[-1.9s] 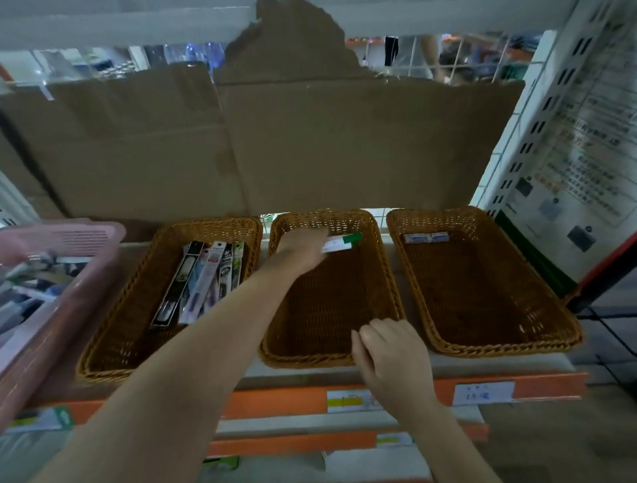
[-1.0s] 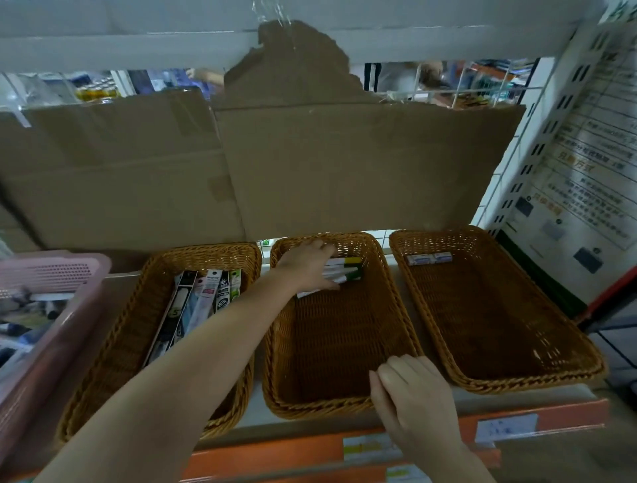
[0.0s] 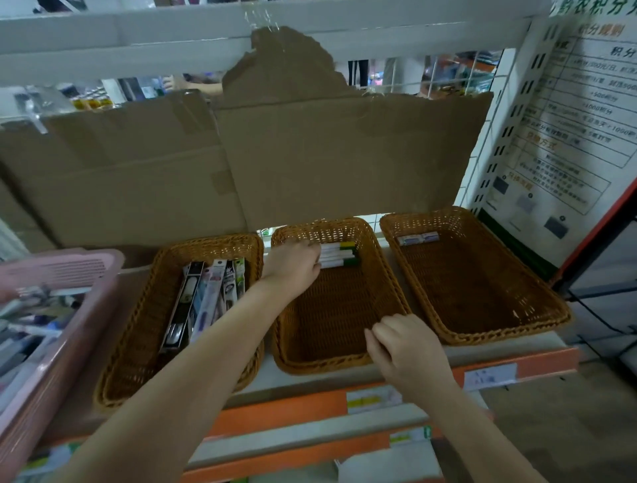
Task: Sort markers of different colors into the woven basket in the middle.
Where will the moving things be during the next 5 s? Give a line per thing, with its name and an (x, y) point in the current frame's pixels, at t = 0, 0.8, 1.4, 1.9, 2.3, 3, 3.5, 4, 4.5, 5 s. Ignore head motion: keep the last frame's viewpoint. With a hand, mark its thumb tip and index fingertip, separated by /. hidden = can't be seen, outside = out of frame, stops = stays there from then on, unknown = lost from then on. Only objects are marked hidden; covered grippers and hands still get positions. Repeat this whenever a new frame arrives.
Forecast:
left hand: (320, 255)/(314, 253) (230, 311)/(221, 309) outside outside outside outside outside outside outside outside
right hand: (370, 325)/(383, 351) (300, 303)/(316, 323) outside outside outside outside outside outside outside outside/(7, 405)

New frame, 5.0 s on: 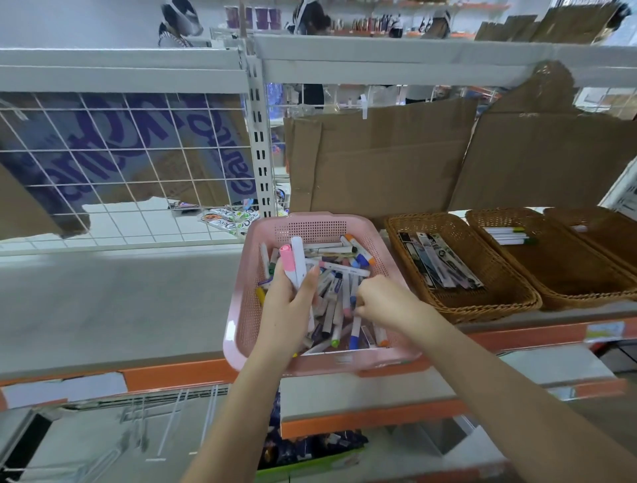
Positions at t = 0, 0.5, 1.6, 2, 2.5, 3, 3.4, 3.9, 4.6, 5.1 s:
white marker with pink cap: (290, 269) (291, 270) (294, 268) (304, 271) (293, 268) (278, 268) (279, 266) (281, 265) (278, 262) (273, 266)
all-white marker: (300, 264) (302, 273) (297, 244) (311, 244) (297, 242) (288, 246) (284, 246) hidden hidden (278, 243)
white marker with dark blue cap: (355, 331) (361, 320) (304, 265) (314, 267) (305, 264) (287, 278) (287, 280) stops
white marker with pink cap: hidden hidden (347, 298) (344, 281) (339, 262) (300, 267) (292, 255) (292, 253) (290, 252) (284, 253)
all-white marker: (337, 324) (337, 324) (337, 324) (337, 324) (337, 324) hidden hidden hidden (340, 260) (297, 264)
left hand: (314, 265)/(315, 265) (314, 268)/(318, 268) (319, 268)/(319, 275) (328, 270)/(327, 268) (321, 268)/(319, 269) (321, 265)/(312, 278) (305, 276)/(303, 290) (300, 275)/(305, 291) (307, 259)/(302, 283) (309, 265)/(300, 269)
right hand: (349, 307)/(361, 310) (350, 305)/(356, 311) (339, 269)/(342, 270) (350, 303)/(349, 302) (348, 291)/(350, 295) (305, 316)/(297, 318) (312, 321)/(308, 313) (338, 326)/(343, 326) (360, 286)/(360, 287) (305, 318)/(293, 309)

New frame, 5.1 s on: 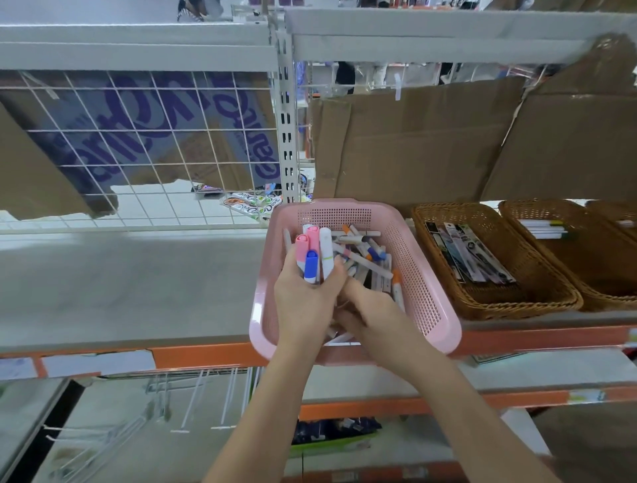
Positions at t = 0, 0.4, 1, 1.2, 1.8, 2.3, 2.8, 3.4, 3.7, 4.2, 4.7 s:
white marker with pink cap: (302, 254) (307, 253) (421, 224) (535, 215) outside (622, 214) (604, 218) (560, 235) (560, 240) (567, 242) (570, 255)
all-white marker: (308, 230) (314, 232) (433, 200) (551, 191) outside (628, 199) (611, 206) hidden hidden hidden hidden
white marker with dark blue cap: (311, 268) (316, 266) (429, 238) (539, 232) outside (627, 224) (606, 229) (556, 241) (558, 250) (568, 248) (572, 247)
white marker with pink cap: (314, 241) (322, 242) (437, 210) (551, 201) outside (623, 205) (606, 212) (556, 234) (555, 233) (559, 232) (566, 240)
all-white marker: (326, 253) (329, 247) (463, 221) (595, 213) outside outside outside hidden hidden hidden hidden
left hand: (338, 254)/(329, 258) (339, 251)/(332, 260) (448, 230)/(446, 246) (565, 218)/(566, 233) outside outside (613, 223)/(618, 226) (558, 246)/(551, 225) (566, 251)/(554, 221) (562, 250)/(559, 225) (560, 248)/(561, 240)
right hand: (332, 307)/(320, 298) (346, 297)/(348, 304) (469, 275)/(471, 281) (576, 259)/(574, 267) outside outside/(629, 251) outside outside stops

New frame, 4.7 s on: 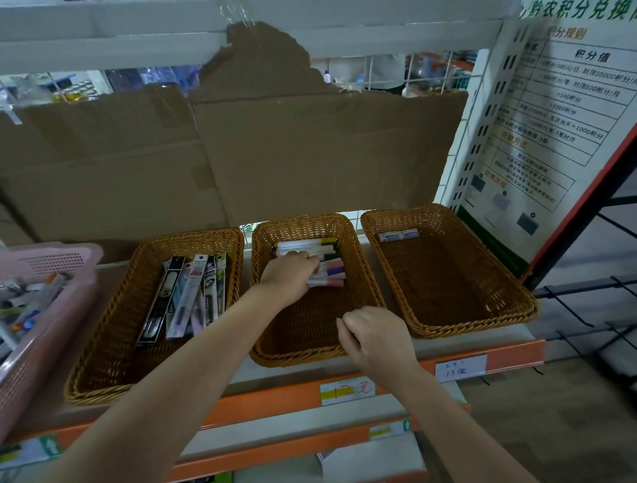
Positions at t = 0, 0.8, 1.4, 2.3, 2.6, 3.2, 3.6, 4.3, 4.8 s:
white marker with pink cap: (322, 283) (304, 288) stops
white marker with dark blue cap: (326, 273) (304, 278) stops
left hand: (309, 277)/(315, 265) (308, 287)/(298, 284) (261, 314)/(254, 311) outside outside outside outside outside outside
right hand: (342, 313)/(355, 339) (336, 317)/(354, 339) (297, 311)/(307, 320) outside outside outside/(11, 335) outside outside outside

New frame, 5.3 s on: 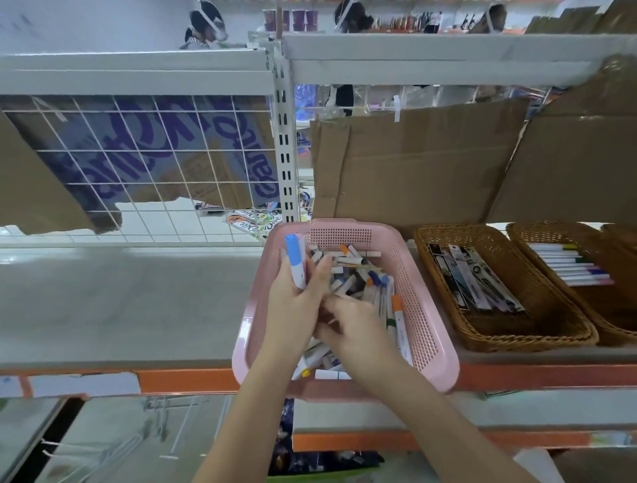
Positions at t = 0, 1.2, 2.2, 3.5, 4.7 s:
white marker with pink band: (303, 251) (301, 253) hidden (310, 249) (323, 258)
white marker with light blue cap: (296, 263) (292, 266) (320, 275) (303, 271) (315, 280)
white marker with brown band: hidden (356, 275) (367, 278) (317, 272) (327, 281)
left hand: (327, 254)/(317, 280) (313, 251)/(301, 294) (343, 271)/(334, 299) (335, 268)/(318, 303) (351, 286)/(348, 281)
right hand: (310, 321)/(299, 314) (348, 281)/(346, 278) (350, 284)/(352, 280) (346, 329)/(335, 331) (338, 278)/(333, 261)

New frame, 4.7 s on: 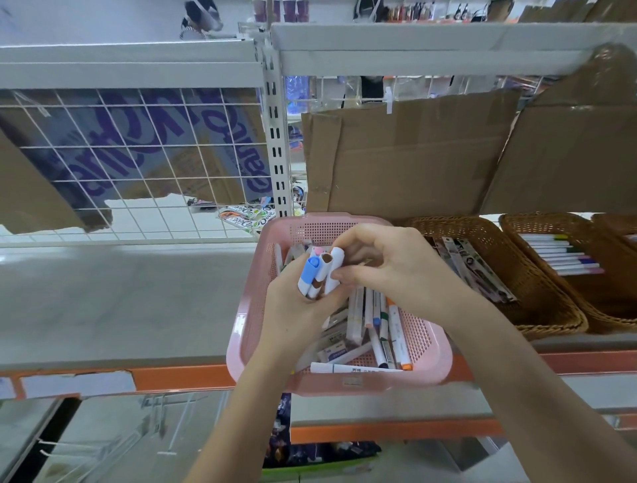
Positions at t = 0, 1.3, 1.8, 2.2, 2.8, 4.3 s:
white marker with pink band: (316, 252) (278, 237) (269, 236) (288, 242) (304, 234) (619, 227)
white marker with light blue cap: (309, 275) (282, 261) (278, 260) (291, 264) (304, 256) (623, 244)
white marker with brown band: (320, 275) (296, 258) (292, 255) (304, 263) (318, 255) (634, 241)
white marker with thin teal band: (334, 269) (344, 307) (311, 266) (307, 237) (322, 231) (634, 221)
left hand: (344, 280)/(341, 274) (320, 252)/(310, 271) (319, 254)/(313, 257) (318, 257)/(317, 265) (329, 254)/(325, 269) outside
right hand: (330, 272)/(326, 255) (361, 317)/(357, 311) (319, 295)/(313, 283) (325, 303)/(313, 289) (375, 313)/(374, 315) outside

